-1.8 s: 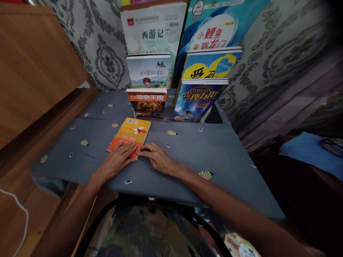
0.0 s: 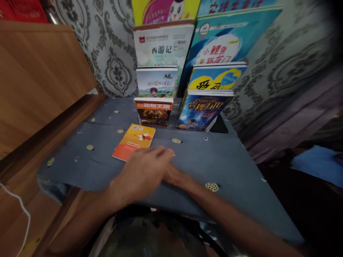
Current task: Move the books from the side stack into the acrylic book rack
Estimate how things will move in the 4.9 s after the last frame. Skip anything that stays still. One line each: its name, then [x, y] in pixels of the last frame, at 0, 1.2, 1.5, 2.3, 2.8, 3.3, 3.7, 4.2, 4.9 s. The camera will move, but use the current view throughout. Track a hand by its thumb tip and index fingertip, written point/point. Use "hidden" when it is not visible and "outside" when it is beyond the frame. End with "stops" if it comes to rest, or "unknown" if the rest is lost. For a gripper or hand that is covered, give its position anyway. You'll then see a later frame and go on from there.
orange and yellow paperback book: [135, 142] [140, 145] stops
left hand: [158, 164]/[165, 157] [126, 143]/[129, 138] [127, 143]/[130, 138] [137, 166]/[141, 155] [137, 166]/[140, 156] [135, 146]/[138, 140] [140, 132]/[142, 128] [142, 131]/[143, 128] [143, 132]/[143, 127]
right hand: [152, 164]/[140, 162] [147, 164]/[143, 158] [147, 163]/[143, 158] [147, 164]/[141, 162] [148, 168]/[140, 167] [148, 169]/[140, 168] [149, 169]/[140, 168] [154, 153]/[150, 146] [157, 145]/[155, 135]

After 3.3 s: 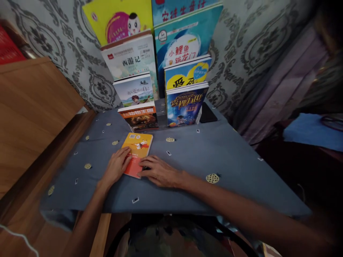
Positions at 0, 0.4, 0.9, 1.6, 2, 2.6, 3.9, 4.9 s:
left hand: [130, 156]/[132, 149] [133, 141]/[134, 136] [134, 140]/[135, 136] [135, 140]/[135, 135] [136, 140]/[137, 135] [142, 141]/[144, 135] [142, 142]/[149, 140] [142, 142]/[147, 140]
right hand: [146, 177]/[138, 177] [147, 177]/[138, 177] [149, 158]/[144, 152] [151, 150]/[147, 141] [151, 151]/[147, 140] [151, 152]/[147, 141] [156, 151]/[145, 146] [138, 188]/[133, 185]

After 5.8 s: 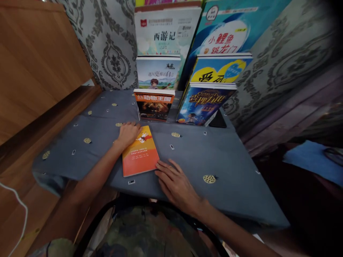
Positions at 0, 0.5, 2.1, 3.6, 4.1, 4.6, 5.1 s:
orange and yellow paperback book: [139, 149] [140, 149] [144, 175] [145, 126] [144, 129] [145, 145] [146, 147]
left hand: [142, 128]/[138, 130] [140, 127]/[137, 130] [129, 175]/[130, 159] [126, 111]/[137, 112] [131, 113]/[137, 116] [137, 124]/[136, 123] [135, 129]/[139, 127]
right hand: [158, 179]/[151, 174] [131, 192]/[129, 172] [167, 198]/[153, 186] [163, 119]/[155, 123] [162, 118]/[156, 126] [156, 129]/[158, 138] [154, 133]/[151, 133]

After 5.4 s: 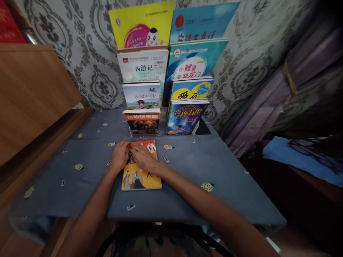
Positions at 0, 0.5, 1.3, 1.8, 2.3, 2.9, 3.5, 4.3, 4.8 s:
orange and yellow paperback book: [141, 164] [142, 164] [141, 164] [141, 163] [140, 163] [142, 163] [147, 159] [145, 148] [145, 150]
left hand: [127, 147]/[132, 145] [127, 147]/[132, 144] [127, 148]/[132, 145] [127, 148]/[132, 144] [127, 148]/[131, 144] [127, 144]/[126, 141] [134, 140]/[134, 141] [119, 129]/[131, 137] [135, 142]/[135, 147]
right hand: [133, 156]/[127, 151] [149, 150]/[143, 146] [162, 193]/[147, 186] [126, 216]/[119, 196] [153, 185]/[148, 168] [149, 165]/[147, 152] unknown

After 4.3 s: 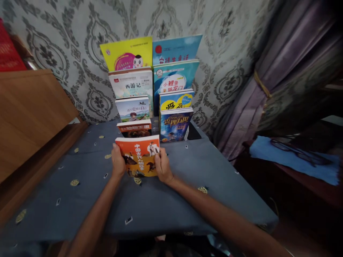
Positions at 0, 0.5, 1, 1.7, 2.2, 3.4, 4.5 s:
orange and yellow paperback book: [139, 157] [140, 159] [129, 161] [132, 159] [133, 150] [137, 129] [138, 131]
left hand: [113, 141]/[126, 147] [129, 152]/[130, 157] [130, 169]/[132, 165] [123, 151]/[127, 145] [124, 145]/[127, 138] [127, 130]/[126, 129] [126, 127]/[120, 118]
right hand: [155, 154]/[152, 151] [154, 159]/[152, 152] [147, 169]/[144, 154] [151, 160]/[143, 153] [152, 150]/[146, 140] [150, 129]/[148, 124] [150, 136]/[152, 134]

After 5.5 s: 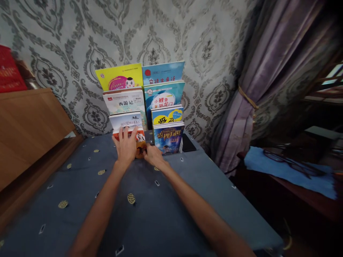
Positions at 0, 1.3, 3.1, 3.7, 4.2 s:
left hand: [135, 138]/[138, 128] [121, 145]/[120, 142] [118, 144]/[119, 141] [117, 141]/[118, 141] [116, 140]/[118, 135]

